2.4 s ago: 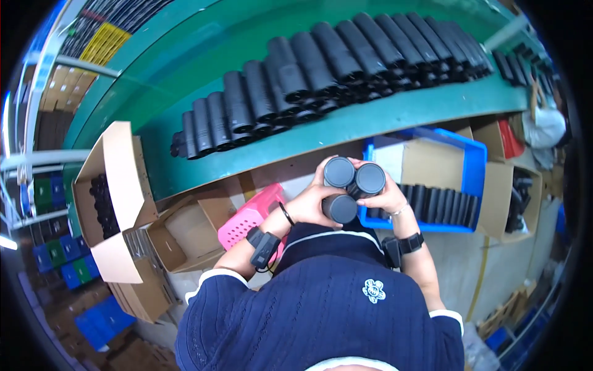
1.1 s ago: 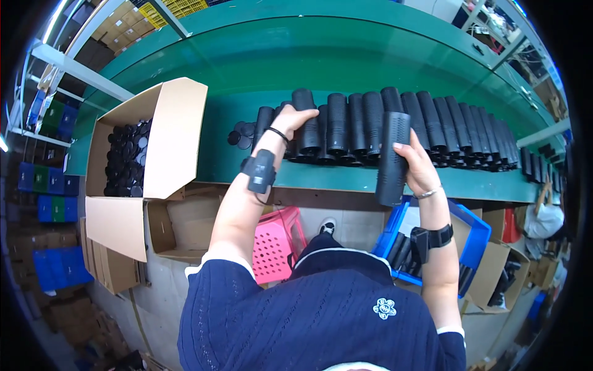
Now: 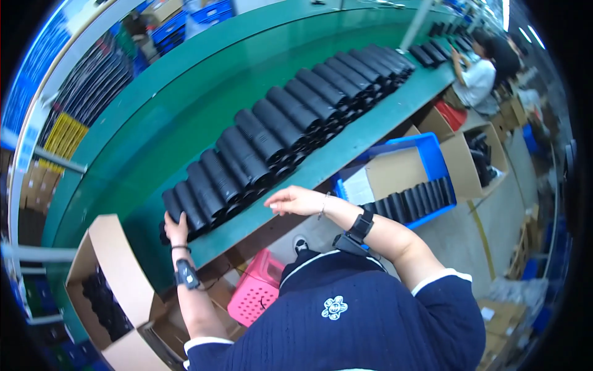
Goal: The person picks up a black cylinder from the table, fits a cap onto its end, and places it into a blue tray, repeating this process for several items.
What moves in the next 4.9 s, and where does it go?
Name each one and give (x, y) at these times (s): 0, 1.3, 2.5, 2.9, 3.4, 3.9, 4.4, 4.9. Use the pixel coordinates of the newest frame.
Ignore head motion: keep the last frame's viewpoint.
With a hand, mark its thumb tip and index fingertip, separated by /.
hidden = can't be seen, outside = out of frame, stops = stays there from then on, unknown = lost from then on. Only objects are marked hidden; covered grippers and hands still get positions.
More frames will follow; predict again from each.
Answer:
black cylinder: hidden (352, 222) (310, 215) (285, 234) (204, 229) (199, 194) (198, 191) hidden
black cylinder: hidden (372, 218) (330, 200) (305, 206) (265, 220) (219, 159) (225, 164) (225, 164)
left hand: (184, 212)/(166, 210) (361, 234)/(363, 230) (326, 229)/(308, 202) (292, 244)/(274, 223) (203, 218)/(185, 214) (202, 191)/(182, 188) (204, 191)/(183, 186) (183, 199)/(167, 194)
right hand: (274, 206)/(268, 205) (368, 215)/(373, 204) (339, 227)/(326, 202) (310, 234)/(297, 221) (291, 244)/(267, 214) (224, 179)/(239, 160) (288, 216)/(286, 205) (380, 239)/(382, 235)

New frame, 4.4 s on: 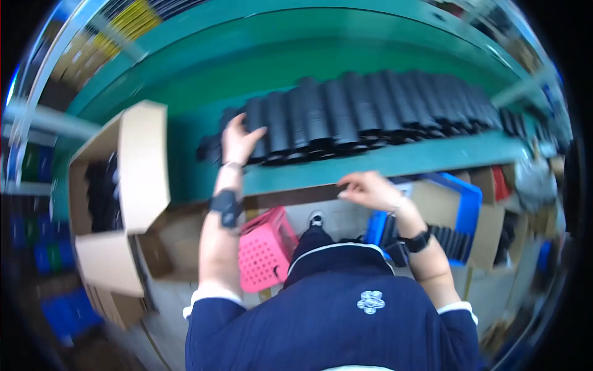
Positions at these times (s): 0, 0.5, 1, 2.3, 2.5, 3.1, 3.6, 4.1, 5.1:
black cylinder: hidden hidden hidden (419, 232) (424, 236) (381, 231) (221, 138) (230, 128) (236, 127)
black cylinder: hidden hidden hidden (417, 229) (422, 230) (406, 214) (374, 184) (375, 101) (410, 93)
left hand: (263, 130)/(242, 116) (240, 129)/(225, 117) (396, 220)/(396, 216) (419, 245)/(413, 226) (423, 250)/(420, 227) (388, 234)/(380, 211) (230, 135)/(211, 126) (236, 120)/(218, 119) (246, 147)/(243, 141)
right hand: (343, 194)/(343, 183) (392, 255)/(395, 252) (410, 252)/(409, 251) (412, 240)/(421, 228) (416, 246)/(417, 230) (406, 238)/(405, 210) (376, 211)/(374, 169) (372, 114)/(386, 79) (436, 108)/(443, 100)

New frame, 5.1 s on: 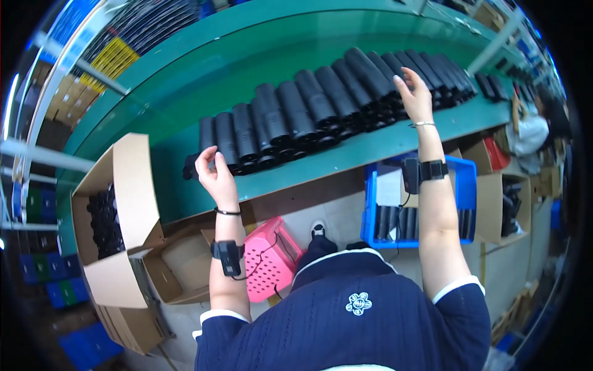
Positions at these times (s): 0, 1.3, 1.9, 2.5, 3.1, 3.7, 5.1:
black cylinder: hidden (432, 210) (431, 214) (425, 204) (418, 195) (410, 176) hidden
black cylinder: hidden (445, 211) (445, 211) (436, 202) (435, 185) (393, 71) hidden
left hand: (218, 154)/(216, 149) (438, 218)/(431, 204) (434, 225)/(432, 207) (428, 213)/(426, 193) (428, 199)/(416, 178) (415, 178)/(399, 155) (405, 180)/(404, 176)
right hand: (398, 81)/(404, 73) (431, 226)/(432, 213) (436, 219)/(438, 217) (432, 211)/(437, 198) (435, 200)/(441, 182) (391, 76)/(397, 58) (435, 173)/(433, 173)

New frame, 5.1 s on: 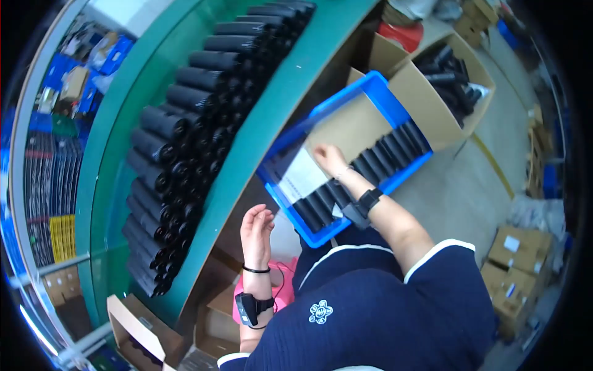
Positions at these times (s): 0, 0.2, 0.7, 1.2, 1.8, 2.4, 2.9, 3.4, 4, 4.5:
black cylinder: hidden (391, 153) (387, 157) (342, 171) (306, 183) (250, 225) (221, 214) (199, 71) (220, 63) hidden
black cylinder: hidden (406, 144) (406, 144) (401, 141) (357, 152) (202, 92) (192, 91) (192, 91) (192, 91) hidden
left hand: (261, 213)/(262, 207) (291, 203)/(292, 199) (323, 198)/(324, 197) (355, 183)/(337, 167) (323, 185)/(298, 172) (262, 224)/(242, 215) (219, 217)/(216, 199) (242, 224)/(240, 213) (277, 207)/(279, 201) (312, 201)/(314, 199)
right hand: (316, 151)/(315, 150) (375, 176)/(374, 174) (385, 171)/(393, 158) (391, 152)/(396, 143) (362, 156)/(360, 140) (198, 104)/(198, 75) (236, 220)/(210, 188) (196, 82)/(201, 57) (374, 175)/(375, 175) (395, 161)/(399, 138)

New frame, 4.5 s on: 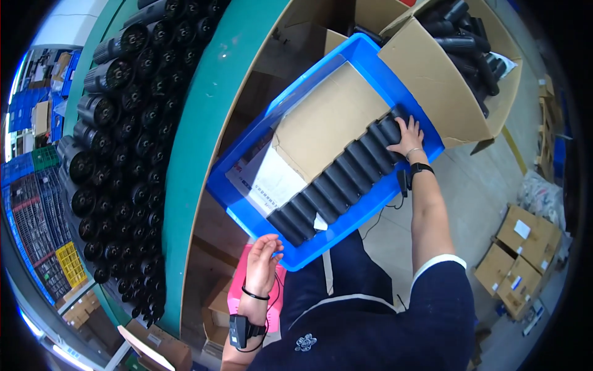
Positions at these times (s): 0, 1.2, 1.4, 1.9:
black cylinder: (402, 125) (317, 202) (299, 231) (220, 348)
black cylinder: (389, 135) (334, 160) (321, 178) (279, 219)
left hand: (272, 241)/(275, 237) (341, 214)/(315, 182) (335, 235)/(311, 195) (256, 293)/(229, 254)
right hand: (394, 149)/(399, 117) (327, 218)/(323, 183) (319, 237)/(306, 206) (276, 325)/(243, 295)

